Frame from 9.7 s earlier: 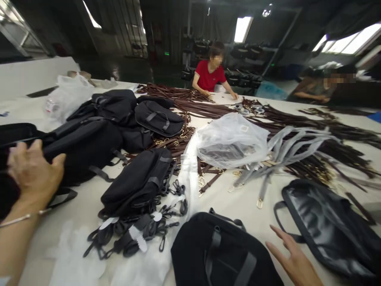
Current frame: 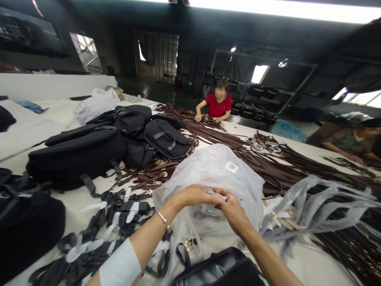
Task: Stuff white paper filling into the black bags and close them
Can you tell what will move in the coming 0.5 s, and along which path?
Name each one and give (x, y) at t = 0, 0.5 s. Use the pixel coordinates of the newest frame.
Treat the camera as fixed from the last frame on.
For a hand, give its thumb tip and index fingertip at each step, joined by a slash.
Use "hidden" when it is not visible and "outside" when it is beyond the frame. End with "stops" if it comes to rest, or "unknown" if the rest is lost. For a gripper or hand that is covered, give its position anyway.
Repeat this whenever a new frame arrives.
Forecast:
large translucent plastic bag: (214, 184) (212, 195)
left hand: (219, 199)/(218, 197) (204, 235)/(204, 241)
right hand: (210, 193)/(210, 194) outside/(234, 258)

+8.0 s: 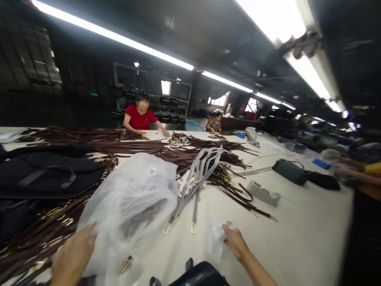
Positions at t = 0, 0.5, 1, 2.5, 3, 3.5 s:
black bag with handles: (195, 276) (195, 276) (195, 276) (195, 276) outside outside
large translucent plastic bag: (131, 211) (167, 230) (208, 262) (170, 189) (171, 194) (171, 194)
white paper filling: hidden hidden hidden (184, 226) (208, 242) hidden
left hand: (92, 232)/(89, 215) (167, 206)/(165, 202) (200, 213)/(196, 203) (158, 240)/(162, 235) outside outside
right hand: (222, 223)/(219, 228) (155, 216)/(154, 209) unknown

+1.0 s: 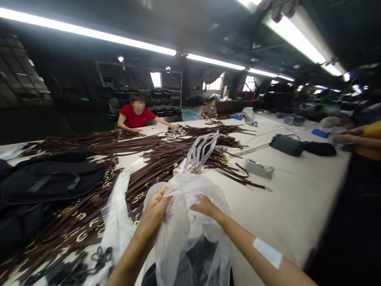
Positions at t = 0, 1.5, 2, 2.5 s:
black bag with handles: (193, 269) (193, 269) (180, 275) outside
large translucent plastic bag: (188, 226) (166, 177) (166, 181) (166, 181)
white paper filling: hidden (183, 206) (205, 215) hidden
left hand: (178, 190)/(179, 184) (160, 219)/(164, 216) (173, 281)/(170, 260) outside

